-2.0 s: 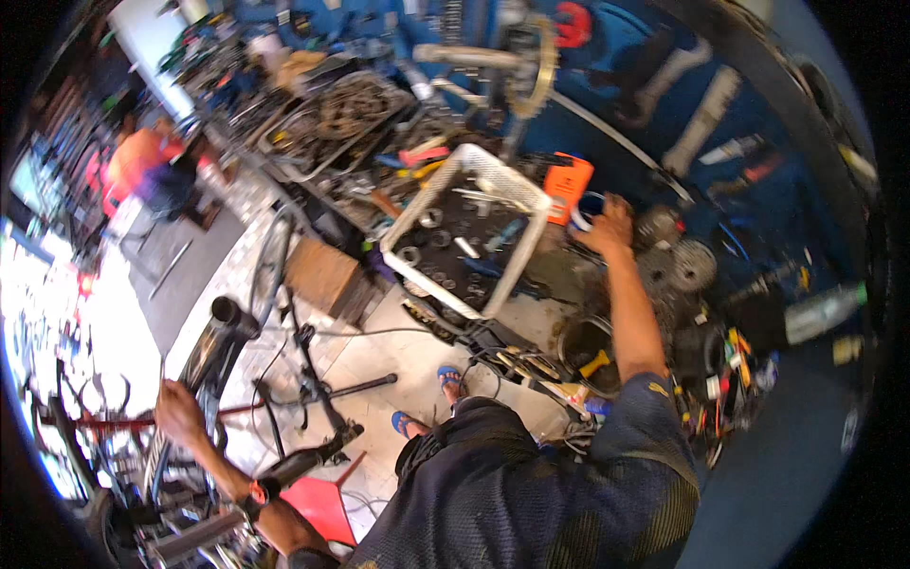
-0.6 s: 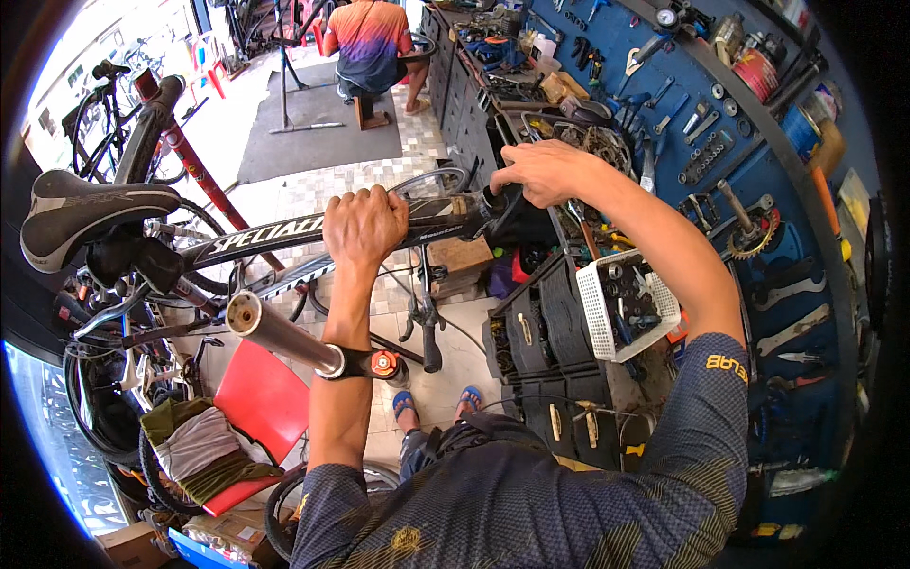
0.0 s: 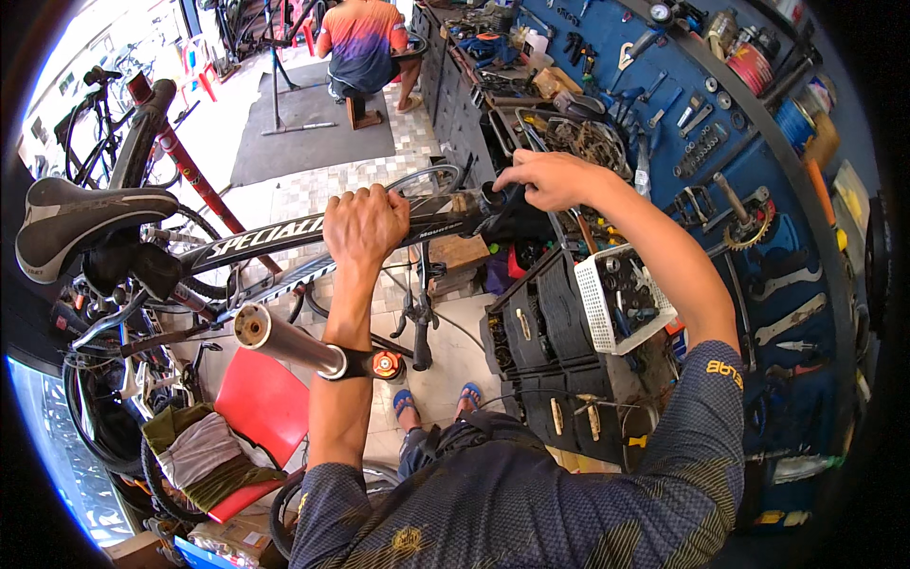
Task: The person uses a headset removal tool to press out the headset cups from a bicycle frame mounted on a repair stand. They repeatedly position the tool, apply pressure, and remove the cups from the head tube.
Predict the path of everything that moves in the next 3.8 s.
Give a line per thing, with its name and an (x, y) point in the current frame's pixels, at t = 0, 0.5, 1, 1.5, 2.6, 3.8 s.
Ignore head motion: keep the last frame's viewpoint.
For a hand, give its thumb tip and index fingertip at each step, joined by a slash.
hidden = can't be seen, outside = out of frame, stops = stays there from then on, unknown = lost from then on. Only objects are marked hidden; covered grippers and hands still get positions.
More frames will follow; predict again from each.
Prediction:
suspension fork with silver steerer and red cap: (353, 364) (347, 364) (346, 362) (347, 361) (346, 361) (324, 368)
left hand: (387, 191)/(376, 206) (388, 193)/(376, 208) (387, 192)/(375, 205) (387, 193)/(376, 206) (383, 192)/(371, 205) (344, 191)/(329, 198)
right hand: (533, 193)/(501, 188) (526, 213)/(501, 204) (502, 193)/(503, 190) (537, 191)/(504, 189) (494, 205)/(473, 198) (674, 357)/(678, 360)

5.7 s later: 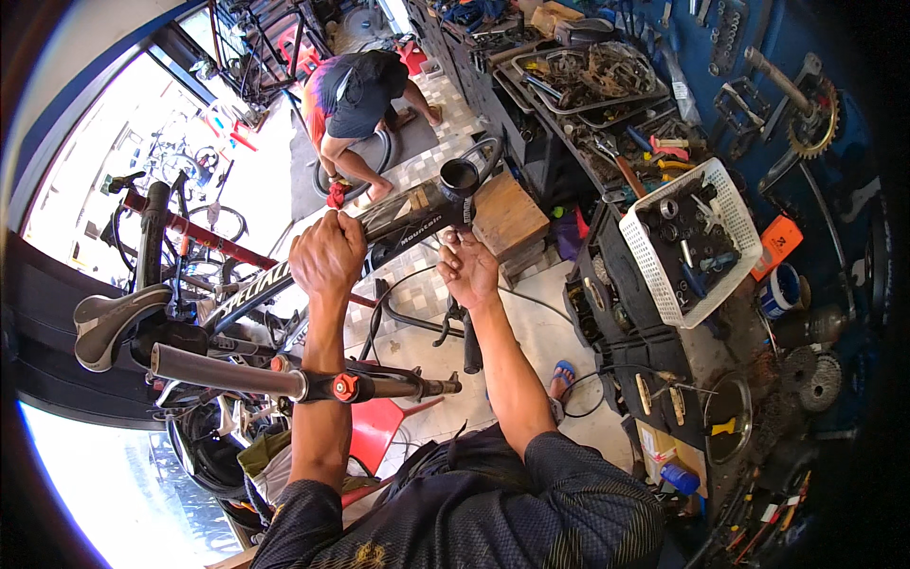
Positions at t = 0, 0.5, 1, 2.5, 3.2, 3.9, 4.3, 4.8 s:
suspension fork with silver steerer and red cap: (330, 385) (332, 387) (335, 392) (340, 393) (339, 391) (336, 391) (340, 382) (369, 358)
left hand: (341, 215)/(339, 233) (340, 214)/(338, 233) (338, 219)/(335, 238) (337, 221)/(333, 240) (338, 218)/(334, 237) (342, 217)/(339, 235) (348, 214)/(347, 231) (365, 204)/(362, 222)
right hand: (461, 248)/(460, 232) (441, 248)/(441, 231) (489, 229)/(466, 230) (495, 224)/(467, 232) (447, 253)/(452, 227) (474, 248)/(465, 236) (520, 209)/(491, 224) (527, 216)/(478, 211)

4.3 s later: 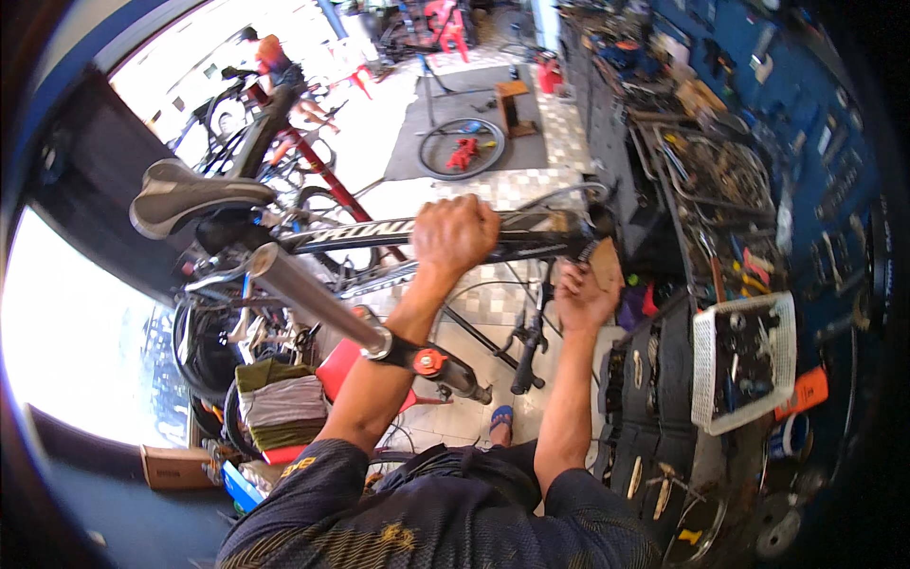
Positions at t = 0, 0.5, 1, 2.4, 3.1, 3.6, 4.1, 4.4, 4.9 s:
suspension fork with silver steerer and red cap: (401, 351) (434, 341) (389, 344) (476, 348) (477, 350) (457, 332) (404, 322) (397, 355) (383, 406)
left hand: (482, 203)/(471, 218) (501, 202)/(488, 216) (474, 204)/(462, 212) (464, 184)/(452, 181) (458, 177)/(450, 187) (459, 169)/(444, 167) (467, 183)/(452, 191) (481, 195)/(483, 184) (546, 455)/(596, 403)
right hand: (620, 266)/(591, 268) (626, 275)/(587, 252) (608, 307)/(563, 277) unknown

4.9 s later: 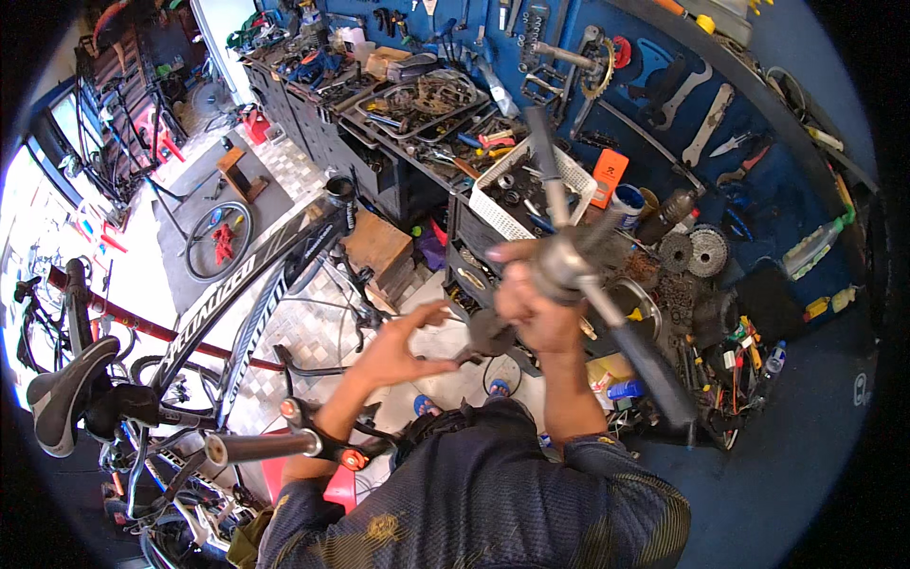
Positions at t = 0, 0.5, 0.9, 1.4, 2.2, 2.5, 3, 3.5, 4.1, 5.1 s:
suspension fork with silver steerer and red cap: (320, 444) (328, 470) (359, 440) (386, 418) (353, 438) (354, 448) (344, 443) (346, 449) (350, 463) (326, 442)
headset press with threaded rod and black handles: (557, 270) (419, 270) (446, 241) (532, 147) (378, 257) (336, 285) (270, 274) (262, 279) (273, 291) (353, 127)
round metal press plate with hex hole: (488, 333) (405, 348) (419, 310) (436, 294) (395, 327) (364, 327) (306, 309) (295, 310) (307, 321) (350, 293)
black headset cup: hidden hidden hidden hidden (509, 157) (509, 157) (507, 187) (347, 172) (339, 183) (332, 178)
left hand: (453, 365)/(445, 303) (432, 366)/(419, 346) (455, 326)/(413, 299) (464, 311)/(426, 260) (425, 357)/(409, 305) (401, 341)/(366, 299) (348, 312)/(303, 283) (334, 306)/(292, 287) (344, 321)/(304, 296) (382, 305)/(348, 254)
right hand: (514, 271)/(496, 254) (415, 300)/(419, 224) (435, 211)/(436, 196) (546, 92)/(529, 89) (365, 230)/(365, 224) (407, 259)/(383, 209) (509, 209)/(518, 188) (351, 198)/(334, 171) (350, 202)/(327, 182) (329, 95)/(333, 81)

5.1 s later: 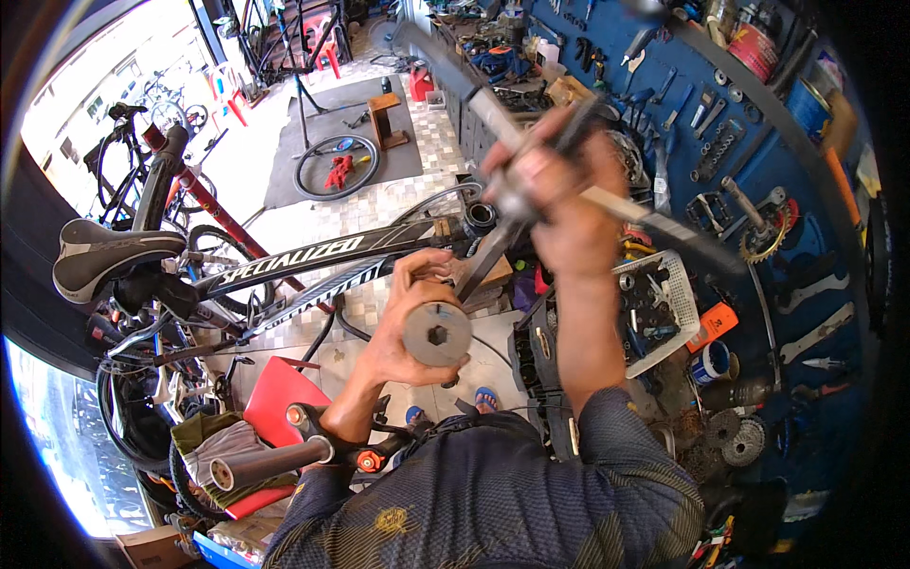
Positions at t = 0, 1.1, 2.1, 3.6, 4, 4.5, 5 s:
suspension fork with silver steerer and red cap: (336, 447) (332, 463) (333, 465) (350, 436) (365, 424) (381, 400) (386, 415)
headset press with threaded rod and black handles: (529, 188) (581, 67) (482, 206) (494, 212) stops
round metal press plate with hex hole: (437, 334) (415, 334) (412, 339) (440, 323) (440, 323) (444, 323) hidden
black headset cup: hidden hidden hidden (621, 301) (630, 298) (463, 309) hidden
left hand: (459, 358)/(456, 299) (438, 353)/(422, 310) (434, 357)/(418, 314) (462, 347)/(446, 305) (463, 340)/(444, 306) (458, 329)/(448, 310) (453, 342)/(447, 331)
right hand: (527, 156)/(535, 136) (572, 28)/(583, 25) (458, 206)/(473, 195) (611, 309)/(632, 294) (627, 295)/(634, 285) (457, 327)/(470, 313) (441, 326)/(450, 304)

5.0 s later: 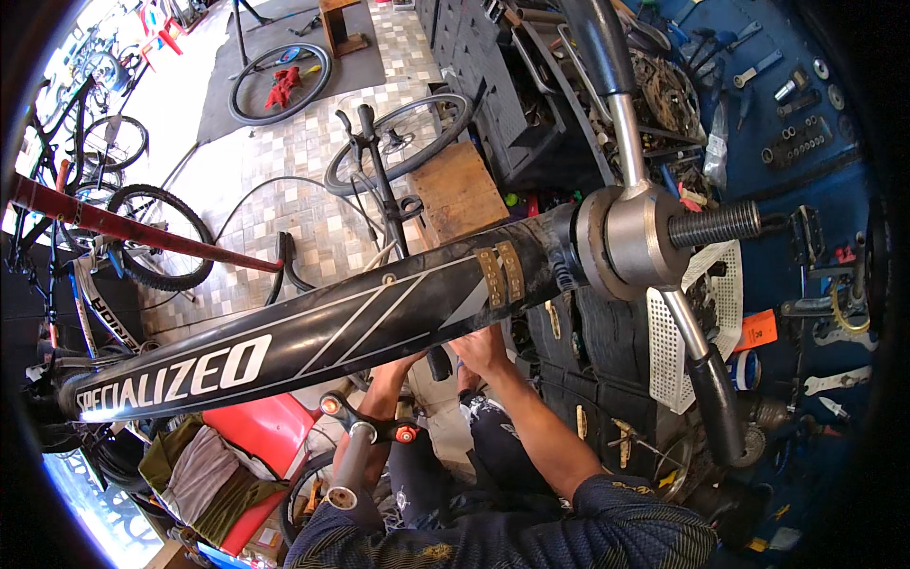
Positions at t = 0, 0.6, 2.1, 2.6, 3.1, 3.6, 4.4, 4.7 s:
suspension fork with silver steerer and red cap: (365, 430) (369, 429) (377, 417) (366, 410) (369, 409) (366, 427) (345, 405) (335, 390)
headset press with threaded rod and black handles: (630, 239) (630, 239) (630, 239) (630, 239) (630, 239) (630, 239) (611, 232) (613, 225)
left hand: (441, 325)/(431, 308) (461, 327)/(447, 302) (458, 307)/(450, 287) (457, 316)/(451, 290) (457, 309)/(452, 290) (487, 294)/(471, 255) (489, 295)/(473, 240) (477, 288)/(468, 242)
right hand: (432, 328)/(444, 294) (453, 302)/(460, 272) (456, 300)/(459, 278) (461, 293)/(460, 270) (467, 304)/(470, 267) (642, 273)/(639, 211) (676, 277)/(650, 206) (657, 290)/(646, 222)

